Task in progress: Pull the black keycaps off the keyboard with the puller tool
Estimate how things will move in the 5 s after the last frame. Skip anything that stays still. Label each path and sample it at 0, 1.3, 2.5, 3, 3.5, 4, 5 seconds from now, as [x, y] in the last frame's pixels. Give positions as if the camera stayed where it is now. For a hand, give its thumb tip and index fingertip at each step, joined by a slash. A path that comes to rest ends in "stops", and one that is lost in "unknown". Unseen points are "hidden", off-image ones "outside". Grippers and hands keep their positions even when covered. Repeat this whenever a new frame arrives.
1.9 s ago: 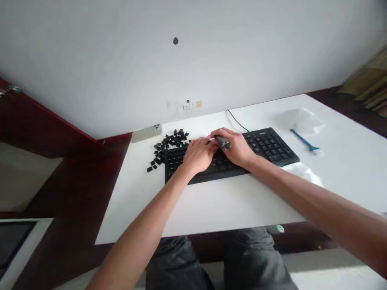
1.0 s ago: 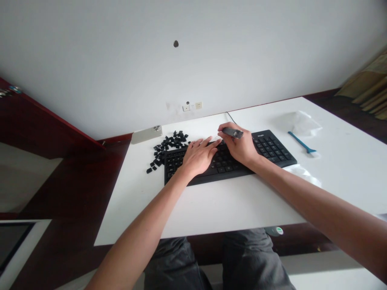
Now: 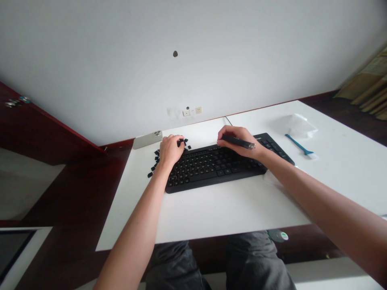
dark gray keycap puller tool: [238, 142] [241, 151] [246, 143] [249, 139] [246, 145] [240, 155] [240, 152]
left hand: [182, 143]/[185, 139] [215, 153]/[216, 153] stops
right hand: [219, 143]/[221, 141] [223, 154]/[226, 157] [225, 154]/[227, 154] [228, 151]/[228, 150] [227, 155]/[224, 156] [225, 159]/[223, 161] [225, 158]/[221, 160]

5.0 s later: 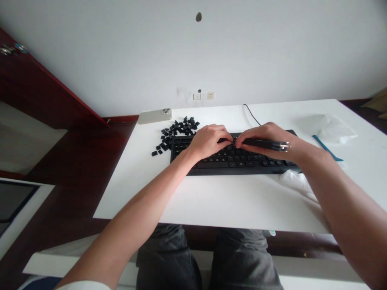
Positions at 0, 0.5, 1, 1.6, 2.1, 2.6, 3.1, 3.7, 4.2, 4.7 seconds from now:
dark gray keycap puller tool: [264, 144] [258, 140] [254, 140] [252, 142] [251, 144] [255, 145] [289, 122] [268, 134] [272, 143] [269, 146]
left hand: [228, 140]/[232, 142] [230, 142]/[233, 143] [236, 141]/[235, 139] [235, 139]/[235, 139] [237, 138]/[236, 137] [237, 139]/[238, 136] [236, 135]/[238, 134] [200, 127]/[202, 126] [230, 148]/[231, 143] [229, 148]/[231, 148]
right hand: [243, 148]/[237, 149] [239, 141]/[235, 143] [241, 144]/[235, 140] [246, 143]/[235, 140] [253, 144]/[237, 140] [253, 145]/[237, 142] [267, 113]/[261, 116] [244, 138]/[240, 139] [249, 144]/[244, 147] [251, 149]/[243, 150]

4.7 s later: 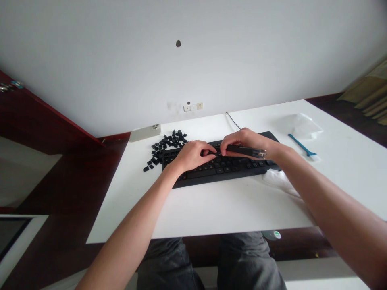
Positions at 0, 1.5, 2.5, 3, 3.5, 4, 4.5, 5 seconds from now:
dark gray keycap puller tool: [245, 151] [233, 151] [234, 146] [230, 147] [233, 152] [233, 153] [245, 142] [246, 137]
left hand: [214, 156]/[217, 155] [211, 155]/[212, 157] [213, 154]/[215, 154] [218, 153]/[220, 151] [218, 155]/[220, 156] [219, 155]/[221, 156] [221, 155]/[221, 154] [200, 142]/[202, 140]
right hand: [231, 155]/[224, 157] [234, 154]/[222, 155] [223, 150]/[219, 152] [222, 150]/[218, 151] [228, 150]/[217, 151] [230, 150]/[217, 152] [236, 137]/[227, 138] [230, 135]/[229, 137]

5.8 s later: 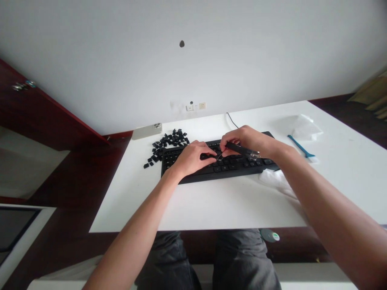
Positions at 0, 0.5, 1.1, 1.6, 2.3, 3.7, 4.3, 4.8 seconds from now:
dark gray keycap puller tool: [241, 150] [239, 153] [248, 177] [242, 176] [239, 176] [250, 166] [242, 175] [238, 174]
right hand: [225, 153]/[224, 153] [224, 154]/[222, 155] [228, 165]/[223, 165] [230, 161]/[223, 163] [231, 160]/[224, 161] [228, 155]/[226, 161] [227, 159]/[227, 164] [220, 157]/[224, 163]

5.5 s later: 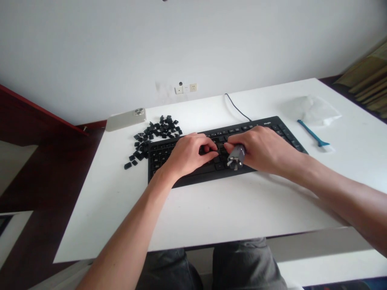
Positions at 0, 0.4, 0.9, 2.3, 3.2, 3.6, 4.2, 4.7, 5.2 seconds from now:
dark gray keycap puller tool: [236, 156] [238, 156] [232, 168] [252, 179] [289, 142] [282, 137] [272, 136] [272, 126] [262, 136]
left hand: [215, 153]/[216, 153] [216, 153]/[215, 153] [212, 156]/[210, 152] [223, 156]/[233, 138] [225, 144]/[234, 130] [172, 126]/[180, 125] [202, 141]/[208, 139] [214, 157]/[214, 158] [217, 162]/[214, 162]
right hand: [232, 148]/[242, 156] [236, 147]/[230, 153] [226, 147]/[228, 156] [224, 170]/[236, 181] [268, 127]/[246, 132] [259, 121]/[244, 134] [232, 144]/[231, 144] [234, 138]/[234, 138] [228, 150]/[227, 149]

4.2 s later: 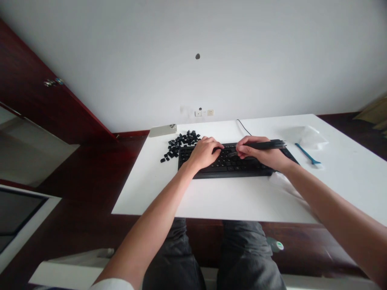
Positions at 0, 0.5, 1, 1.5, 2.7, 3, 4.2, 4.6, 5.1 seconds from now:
dark gray keycap puller tool: [264, 145] [266, 140] [260, 146] [247, 141] [240, 154] [241, 151] [243, 153] [248, 163] [244, 167]
left hand: [219, 149]/[223, 148] [227, 160]/[227, 161] [228, 163]/[226, 164] [229, 165]/[226, 164] [232, 175]/[226, 163] [231, 171]/[226, 164] [229, 170]/[219, 158] [230, 172]/[223, 166] [234, 168]/[226, 168]
right hand: [239, 148]/[239, 150] [241, 145]/[241, 147] [237, 153]/[236, 154] [234, 154]/[233, 156] [241, 156]/[235, 159] [239, 155]/[235, 157] [237, 157]/[229, 159] [239, 162]/[228, 165] [229, 167]/[233, 167]

